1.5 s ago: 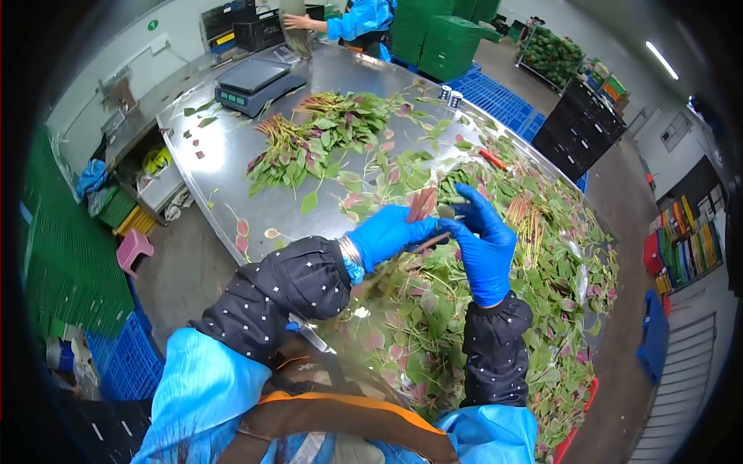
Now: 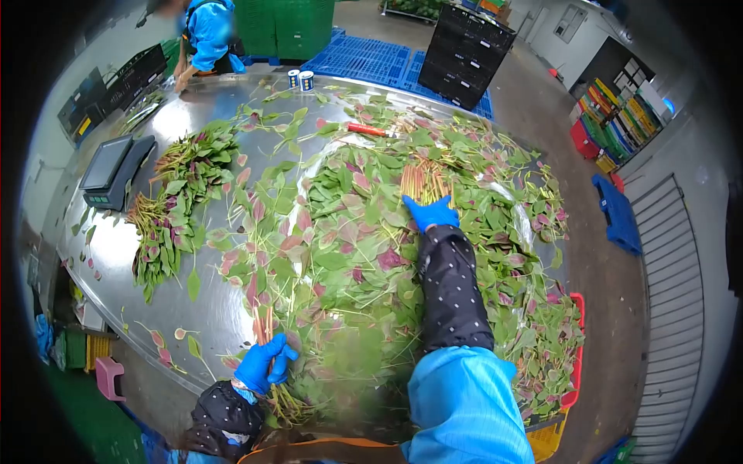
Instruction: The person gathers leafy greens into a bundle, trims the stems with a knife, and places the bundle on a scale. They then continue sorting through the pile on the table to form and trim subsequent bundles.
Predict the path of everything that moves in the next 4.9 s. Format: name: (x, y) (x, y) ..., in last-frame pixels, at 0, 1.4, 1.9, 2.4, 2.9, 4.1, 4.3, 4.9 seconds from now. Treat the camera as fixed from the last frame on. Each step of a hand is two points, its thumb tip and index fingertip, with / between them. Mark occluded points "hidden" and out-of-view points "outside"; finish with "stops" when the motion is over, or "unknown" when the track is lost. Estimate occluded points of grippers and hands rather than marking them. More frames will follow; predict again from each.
bundle of leafy amaranth greens: (274, 365) (273, 368) (281, 345) (376, 264) (317, 365) (192, 406) (184, 403) (306, 365)
handful of red-stemmed greens: (427, 203) (465, 256) (501, 261) (424, 278) hidden hidden hidden hidden
left hand: (277, 335)/(293, 356) (282, 338)/(295, 357) (299, 319)/(314, 332) (427, 297)/(397, 248) (287, 339)/(285, 326) (126, 396)/(120, 353) (117, 385)/(113, 344) (318, 378)/(329, 344)
right hand: (406, 202)/(450, 197) (478, 246)/(476, 239) (498, 256)/(507, 244) (408, 292)/(435, 273) (415, 325)/(408, 312) (306, 384)/(292, 364) (318, 374)/(307, 363) (330, 346)/(321, 323)

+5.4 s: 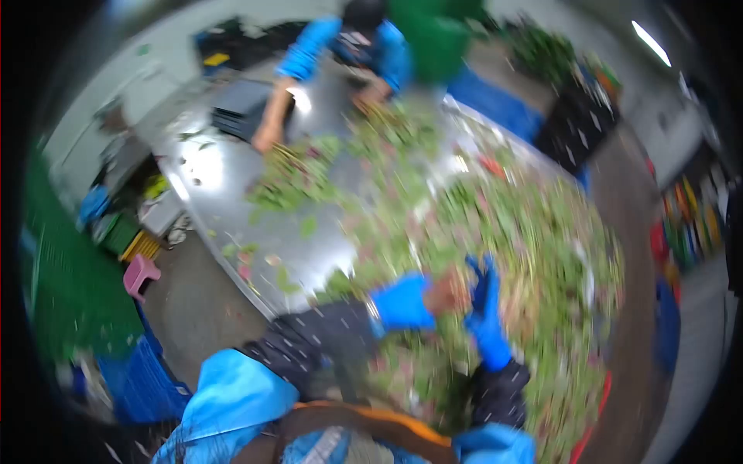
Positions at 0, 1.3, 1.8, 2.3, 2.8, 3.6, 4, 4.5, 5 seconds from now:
bundle of leafy amaranth greens: (424, 307) (437, 327) (439, 328) (398, 292) (406, 297) (420, 278) (452, 299) (443, 356) (421, 333)
wooden-handled knife: hidden (475, 347) (467, 338) (470, 378) (474, 376) (480, 373) stops
left hand: (433, 321)/(436, 303) (444, 342)/(445, 339) (443, 348)/(445, 345) (435, 320)/(444, 297) (415, 277)/(419, 248) (299, 251)/(305, 249) (319, 256)/(323, 243) (387, 320)/(398, 221) (363, 389)/(387, 381)
right hand: (464, 306)/(481, 262) (468, 357)/(470, 343) (464, 339)/(467, 330) (472, 380)/(477, 374) (400, 351)/(427, 278) (441, 283)/(434, 273) (467, 333)/(460, 301) (452, 370)/(438, 352) (439, 324)/(427, 315)

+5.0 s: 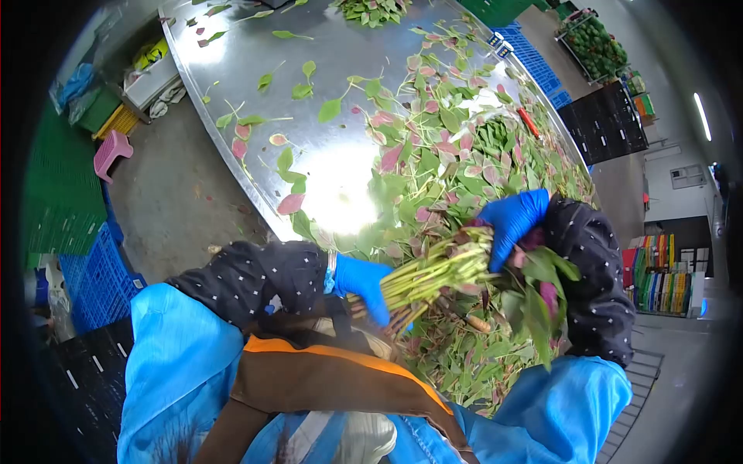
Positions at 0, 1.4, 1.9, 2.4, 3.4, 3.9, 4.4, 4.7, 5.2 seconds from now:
bundle of leafy amaranth greens: (464, 273) (466, 185) (425, 186) (414, 222) (414, 218) (412, 224) (413, 233) (414, 232) (427, 232)
left hand: (384, 325)/(407, 317) (377, 194)/(352, 202) (426, 258)/(423, 257) (391, 299)/(394, 271) (399, 303)/(398, 271) (395, 300)/(395, 275) (389, 294)/(389, 270) (389, 288)/(388, 275) (392, 296)/(392, 287)
right hand: (490, 269)/(472, 253) (529, 285)/(524, 283) (465, 265)/(456, 261) (419, 277)/(417, 280) (450, 306)/(452, 289) (434, 323)/(430, 313) (411, 284)/(402, 282) (423, 286)/(408, 281) (405, 280)/(401, 275)

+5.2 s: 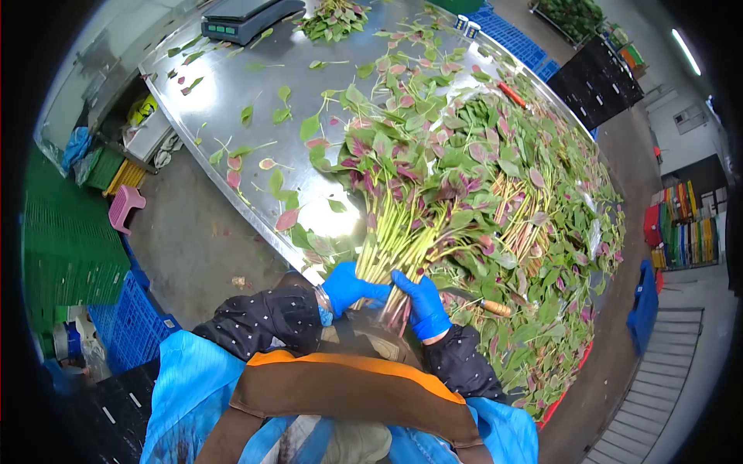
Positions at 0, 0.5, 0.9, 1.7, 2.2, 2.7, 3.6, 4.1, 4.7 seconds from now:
bundle of leafy amaranth greens: (412, 220) (401, 144) (417, 160) (391, 189) (270, 190) (282, 124) (301, 35) (310, 41) (310, 41)
left hand: (387, 289)/(387, 281) (287, 136)/(289, 145) (402, 241)/(404, 239) (352, 255)/(364, 262) (163, 194)/(180, 201) (207, 93)/(219, 99) (228, 87)/(235, 75) (238, 98)/(239, 80) (331, 192)/(338, 163)
right hand: (399, 271)/(395, 267) (552, 253)/(550, 256) (430, 226)/(421, 229) (404, 275)/(408, 266) (264, 219)/(266, 164) (267, 112)/(280, 104) (294, 28)/(307, 12) (409, 185)/(421, 177) (527, 224)/(534, 237)

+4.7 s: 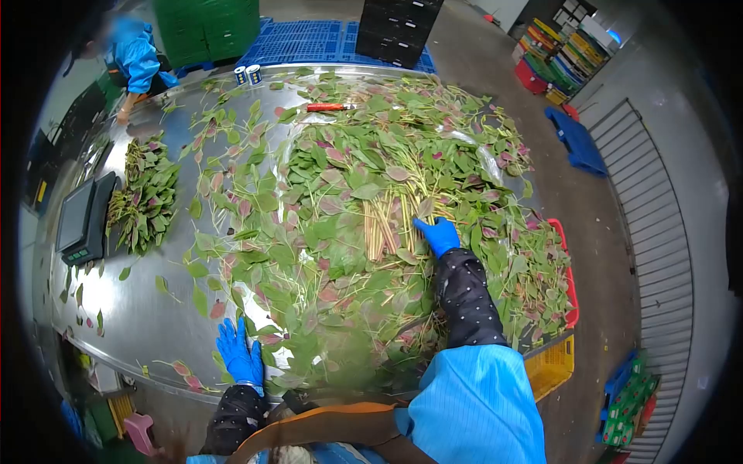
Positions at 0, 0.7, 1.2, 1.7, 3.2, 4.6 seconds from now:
bundle of leafy amaranth greens: (401, 215) (405, 201) (387, 198) (380, 191) (263, 353) (306, 355)
left hand: (256, 345)/(240, 322) (255, 343)/(238, 320) (253, 343)/(235, 320) (253, 344)/(234, 321) (347, 421)/(332, 413) (365, 335)/(358, 325)
right hand: (419, 223)/(435, 222) (401, 215)/(409, 209) (378, 217)/(386, 215) (385, 203)/(385, 206) (315, 380)/(310, 371) (447, 335)/(453, 325)

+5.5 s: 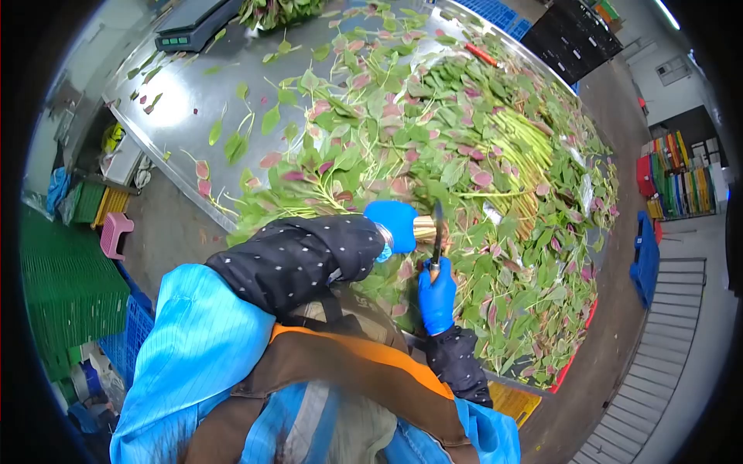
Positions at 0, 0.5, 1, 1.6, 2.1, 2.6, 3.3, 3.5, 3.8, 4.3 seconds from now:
wooden-handled knife: (437, 249) (427, 277) hidden hidden hidden hidden hidden hidden hidden (426, 289)
bundle of leafy amaranth greens: (342, 215) (349, 167) (384, 161) (436, 225) (448, 240) (417, 237) (448, 232) (428, 236) (385, 220) (361, 190)
left hand: (406, 241)/(407, 230) (397, 130)/(421, 103) (409, 85)/(413, 27) (314, 161)/(316, 159) (389, 222)/(386, 196) (381, 192)/(375, 184) (371, 207)/(392, 155) (365, 197)/(397, 153) (410, 187)/(409, 173) (405, 219)/(411, 207)
right hand: (428, 273)/(434, 265) (425, 290)/(442, 267) (347, 202)/(403, 138) (445, 242)/(453, 226) (447, 269)/(438, 247) (423, 286)/(408, 259) (446, 284)/(428, 255) (420, 276)/(410, 239) (375, 254)/(391, 233) (459, 175)/(426, 128)

